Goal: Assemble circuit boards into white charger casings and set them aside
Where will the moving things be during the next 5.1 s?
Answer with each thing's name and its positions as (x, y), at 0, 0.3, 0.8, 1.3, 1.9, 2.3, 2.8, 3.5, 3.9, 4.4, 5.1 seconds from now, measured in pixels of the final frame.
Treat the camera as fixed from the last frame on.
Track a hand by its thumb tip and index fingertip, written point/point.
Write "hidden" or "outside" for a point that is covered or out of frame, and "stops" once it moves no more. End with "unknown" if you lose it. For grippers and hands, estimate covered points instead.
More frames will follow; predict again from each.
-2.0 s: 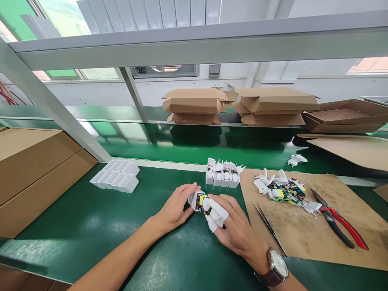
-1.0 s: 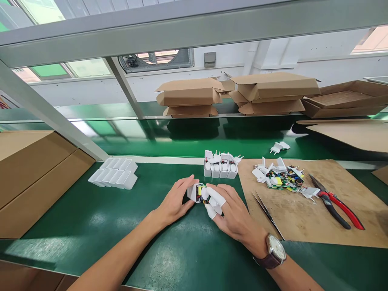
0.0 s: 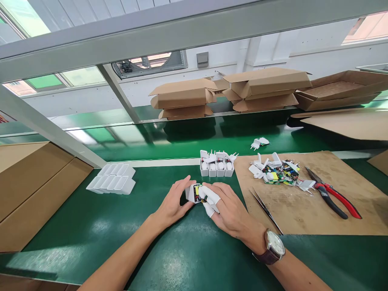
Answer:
white charger casing: (191, 193) (191, 193) (191, 193) (191, 192) (192, 192) (192, 193) (199, 199) (199, 198) (198, 200) (196, 200) (187, 197)
circuit board with white plug: (199, 193) (199, 193) (199, 193) (198, 192) (199, 191) (200, 192) (200, 199) (200, 193) (194, 195) (192, 195) (183, 192)
circuit board with white plug: (259, 143) (259, 143) (259, 143) (259, 143) (259, 143) (259, 143) (259, 143) (259, 143) (259, 143) (259, 143) (210, 139)
left hand: (193, 199)/(190, 177) (193, 199)/(190, 176) (193, 199)/(189, 176) (192, 197)/(189, 176) (193, 197)/(190, 176) (194, 199)/(191, 177) (200, 209)/(196, 179) (197, 206)/(189, 174) (198, 210)/(187, 174) (174, 164)/(178, 159) (194, 133)/(196, 133)
right hand: (213, 204)/(203, 198) (214, 203)/(205, 202) (214, 203)/(204, 203) (214, 202)/(204, 196) (214, 202)/(203, 191) (216, 203)/(203, 195) (207, 204)/(202, 188) (208, 204)/(198, 200) (208, 206)/(197, 201) (204, 206)/(197, 204) (193, 208)/(193, 202)

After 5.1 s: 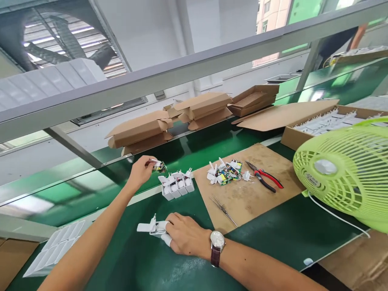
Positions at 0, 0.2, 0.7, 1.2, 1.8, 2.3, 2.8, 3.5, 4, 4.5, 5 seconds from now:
white charger casing: (160, 230) (159, 230) (160, 230) (151, 231) (135, 231) (132, 229) (127, 234) (135, 228) (155, 196) (142, 178) (125, 187)
circuit board with white plug: (155, 226) (153, 227) (158, 226) (157, 225) (166, 226) hidden hidden hidden hidden hidden hidden
row of white chargers: (177, 185) (177, 185) (177, 185) (177, 185) (177, 185) (177, 185) (177, 185) (177, 185) (177, 186) (159, 169) (136, 179)
circuit board with white plug: (159, 166) (199, 167) (236, 198) stops
left hand: (154, 162)/(157, 162) (190, 166)/(193, 167) (205, 179)/(209, 173) (154, 221)/(160, 216) (155, 228)/(161, 221) (177, 246)/(156, 213) (169, 237)/(157, 214) (167, 227)/(155, 207) (169, 197)/(160, 186) (157, 176)/(150, 170) (149, 194)/(143, 185)
right hand: (169, 239)/(167, 232) (168, 240)/(165, 234) (167, 235)/(167, 229) (172, 234)/(163, 230) (182, 230)/(169, 225) (174, 220)/(170, 216) (170, 222)/(169, 223) (172, 224)/(165, 220) (194, 191)/(197, 178) (177, 170)/(176, 163) (181, 174)/(178, 166)

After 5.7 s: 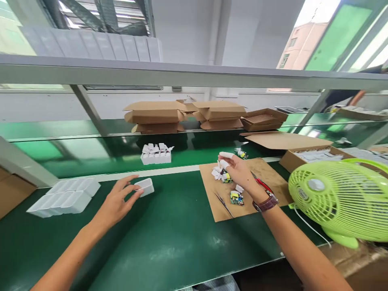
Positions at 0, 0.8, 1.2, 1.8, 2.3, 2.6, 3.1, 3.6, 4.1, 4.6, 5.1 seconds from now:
circuit board with white plug: (237, 196) (219, 184) (175, 202) (176, 204) (176, 204) (176, 204) (176, 205) (167, 196) stops
white charger casing: (144, 188) (172, 199) (159, 199) (165, 204) (163, 202) (161, 199) (162, 200) stops
circuit board with white plug: (241, 153) (241, 153) (241, 153) (218, 164) (206, 170) stops
left hand: (140, 191)/(140, 190) (172, 213)/(172, 203) (160, 206)/(163, 206) (169, 211)/(168, 211) (167, 208)/(165, 212) (164, 205)/(163, 205) (164, 210)/(162, 186) (163, 207)/(160, 184) stops
right hand: (219, 162)/(217, 154) (224, 190)/(215, 180) (169, 210)/(177, 198) unknown

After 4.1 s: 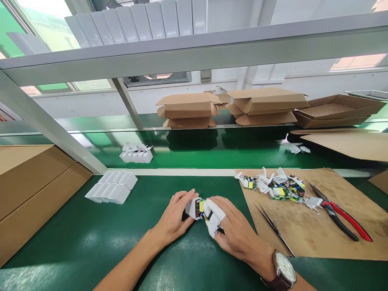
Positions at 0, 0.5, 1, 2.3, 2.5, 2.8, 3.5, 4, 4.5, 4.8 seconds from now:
circuit board with white plug: (201, 209) (201, 208) (202, 208) (199, 202) (198, 208) (200, 208) (197, 208) (198, 199) hidden hidden
white charger casing: (192, 209) (193, 208) (193, 209) (199, 209) (202, 210) (204, 209) (202, 213) (200, 212) (204, 211) (202, 206)
left hand: (191, 212)/(194, 189) (191, 213)/(195, 190) (192, 214)/(195, 190) (200, 217)/(190, 184) (203, 223)/(188, 184) (204, 226)/(190, 186) (197, 211)/(196, 206) (202, 223)/(194, 194) (201, 221)/(196, 195) (203, 220)/(197, 191)
right hand: (219, 223)/(205, 203) (218, 222)/(205, 205) (219, 222)/(205, 207) (212, 215)/(201, 207) (212, 216)/(201, 212) (213, 217)/(201, 213) (211, 220)/(202, 214) (209, 214)/(202, 205) (210, 206)/(203, 203) (208, 208)/(206, 199)

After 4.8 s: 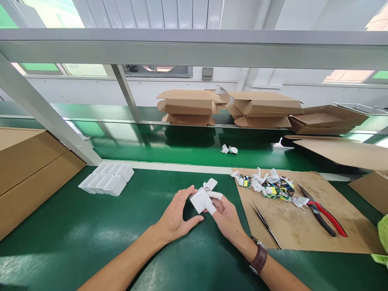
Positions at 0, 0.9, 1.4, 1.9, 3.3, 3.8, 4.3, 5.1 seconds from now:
white charger casing: (200, 200) (219, 182) (225, 182) stops
circuit board with white plug: (229, 150) (229, 150) (229, 150) (219, 152) (207, 207) (210, 202) (203, 202) (203, 203)
white charger casing: hidden hidden hidden hidden (185, 193) (185, 200) (186, 203) (187, 205)
left hand: (199, 214)/(194, 187) (214, 187)/(210, 166) (204, 152)/(202, 146) (197, 150)/(195, 149) (185, 199)/(181, 200) (190, 210)/(188, 189) (191, 208)/(191, 191) (193, 212)/(193, 193)
right hand: (204, 203)/(202, 194) (180, 242)/(184, 235) (170, 229)/(173, 226) (172, 227)/(176, 223) (210, 207)/(203, 192) (214, 208)/(207, 198) (214, 217)/(205, 202) (212, 218)/(202, 202)

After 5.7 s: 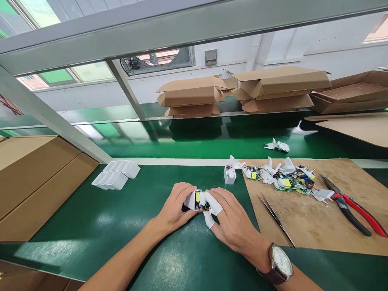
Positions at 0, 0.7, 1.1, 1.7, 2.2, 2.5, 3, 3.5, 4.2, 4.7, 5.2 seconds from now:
white charger casing: (192, 200) (197, 202) (199, 202) (200, 205) (201, 202) (201, 202) (199, 202) (198, 207) (205, 179) (227, 172) (227, 172)
circuit board with white plug: (277, 146) (277, 146) (277, 146) (277, 146) (277, 146) (277, 146) (277, 146) (277, 146) (277, 146) (277, 146) (218, 147)
left hand: (200, 207)/(198, 188) (201, 210)/(198, 181) (202, 213)/(191, 177) (195, 201)/(196, 192) (195, 202)/(195, 195) (194, 201)/(195, 194) (205, 213)/(194, 184) (204, 211)/(197, 188) (203, 183)/(195, 162) (206, 160)/(205, 153) (201, 141)/(197, 142)
right hand: (214, 212)/(203, 196) (213, 206)/(200, 200) (214, 207)/(202, 206) (209, 206)/(201, 202) (209, 207)/(207, 196) (210, 206)/(202, 202) (208, 199)/(202, 192) (206, 198)/(200, 194) (229, 178)/(233, 165) (221, 190)/(216, 175) (206, 208)/(195, 201)

